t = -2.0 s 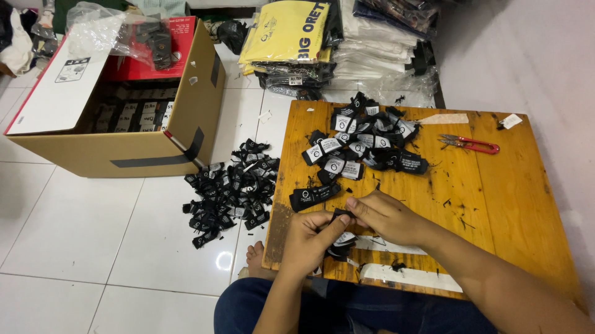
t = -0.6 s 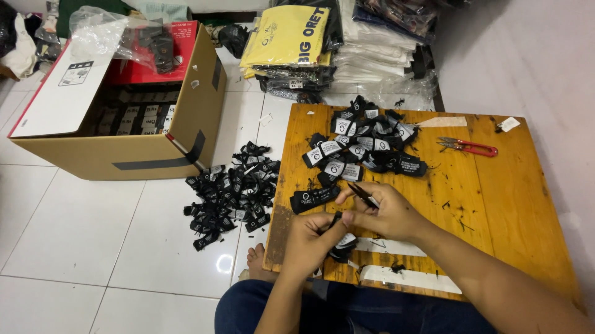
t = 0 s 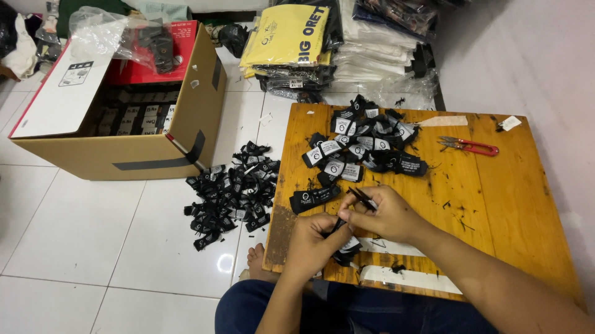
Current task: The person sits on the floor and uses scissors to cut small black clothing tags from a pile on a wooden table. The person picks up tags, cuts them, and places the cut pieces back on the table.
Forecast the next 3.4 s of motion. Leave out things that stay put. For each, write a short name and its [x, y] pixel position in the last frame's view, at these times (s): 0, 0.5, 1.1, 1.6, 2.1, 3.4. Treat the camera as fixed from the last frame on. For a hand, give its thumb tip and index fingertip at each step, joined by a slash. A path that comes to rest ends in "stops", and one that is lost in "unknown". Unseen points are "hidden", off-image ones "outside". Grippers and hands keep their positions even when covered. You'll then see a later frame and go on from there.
black thread snips: [363, 199] [351, 205] [347, 211] [347, 210] [350, 216] hidden
left hand: [351, 224]/[325, 245] [344, 216]/[346, 233] [343, 216]/[343, 236] [345, 216]/[322, 242] stops
right hand: [340, 217]/[339, 217] [352, 195]/[359, 224] [348, 200]/[364, 228] [348, 201]/[365, 228] [345, 204]/[360, 232] [344, 206]/[367, 230]

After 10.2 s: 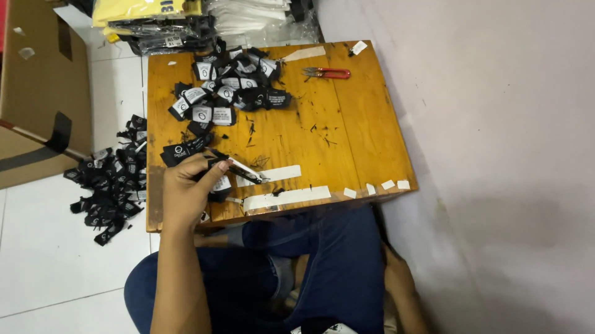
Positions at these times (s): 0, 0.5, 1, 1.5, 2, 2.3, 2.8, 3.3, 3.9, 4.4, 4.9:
right hand: [382, 255]/[382, 240] [392, 267]/[387, 256] [390, 265]/[379, 256] [389, 267]/[380, 257] [390, 268]/[377, 257] [385, 261]/[387, 245] [383, 264]/[387, 240] [385, 273]/[384, 255] [388, 271]/[384, 253] [386, 260]/[385, 232] [378, 250]/[375, 228]

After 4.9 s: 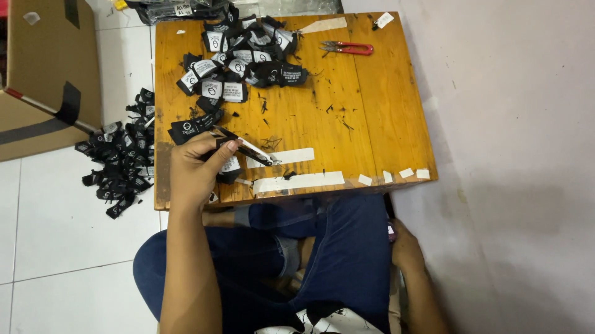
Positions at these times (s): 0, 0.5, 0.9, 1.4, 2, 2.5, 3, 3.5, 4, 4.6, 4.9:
right hand: [389, 239]/[387, 216] [401, 246]/[394, 219] [403, 251]/[391, 228] [399, 249]/[394, 231] [399, 247]/[390, 228] [400, 247]/[392, 225] [389, 239]/[387, 220] [398, 248]/[399, 232] [397, 246]/[392, 235] [397, 249]/[394, 233] [398, 240]/[396, 222]

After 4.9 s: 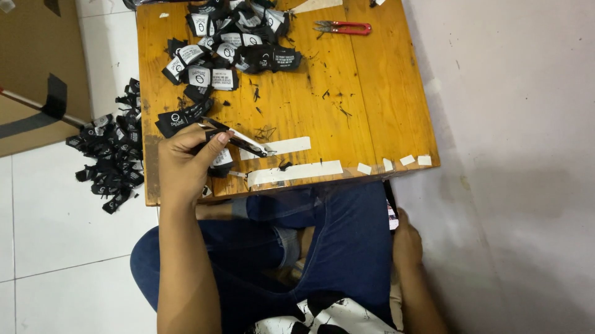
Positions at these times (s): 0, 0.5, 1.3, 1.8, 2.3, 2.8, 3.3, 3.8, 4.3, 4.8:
bunch of black and white clothing tags: [220, 158] [221, 159] [221, 158] [221, 158] [221, 158] [242, 174] [251, 203] [264, 222] [251, 233] [247, 241]
black thread snips: [241, 139] [240, 140] [241, 138] [241, 138] [241, 138] [262, 153] [317, 154] [305, 178] [322, 166] [292, 203]
left hand: [230, 133]/[229, 135] [230, 134]/[229, 136] [228, 136]/[227, 138] [227, 135]/[226, 138] [229, 134]/[228, 136] [250, 152]/[246, 163] [261, 182]/[268, 184] [273, 189]/[272, 219] [258, 217]/[272, 234] [251, 224]/[262, 240]
right hand: [399, 228]/[397, 209] [396, 229]/[387, 214] [384, 233]/[391, 205] [398, 230]/[391, 208] [394, 231]/[402, 217] [355, 176]/[350, 149] [311, 165]/[298, 152] [270, 203]/[267, 187] [302, 180]/[292, 179] [298, 203]/[299, 229]

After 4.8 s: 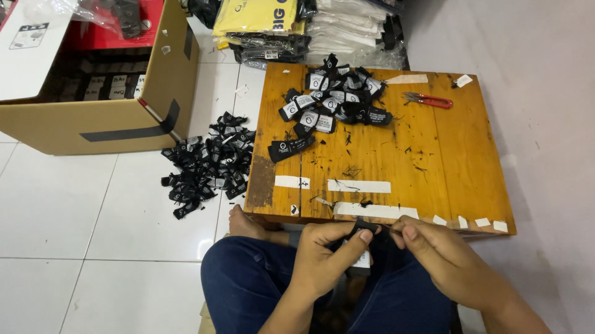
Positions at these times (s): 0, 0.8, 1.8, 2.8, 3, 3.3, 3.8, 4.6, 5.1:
black thread snips: [392, 229] [387, 235] stops
left hand: [370, 233]/[374, 251] [372, 235]/[367, 255] [371, 235]/[371, 252] [373, 237]/[367, 258] [375, 237]/[360, 263] [375, 238]/[377, 251] [378, 239]/[367, 265] [377, 240]/[381, 252] [380, 241]/[380, 257]
right hand: [402, 228]/[392, 255] [394, 229]/[397, 261] [390, 227]/[397, 259] [387, 226]/[395, 258] [388, 227]/[395, 257] [386, 225]/[393, 257] stops

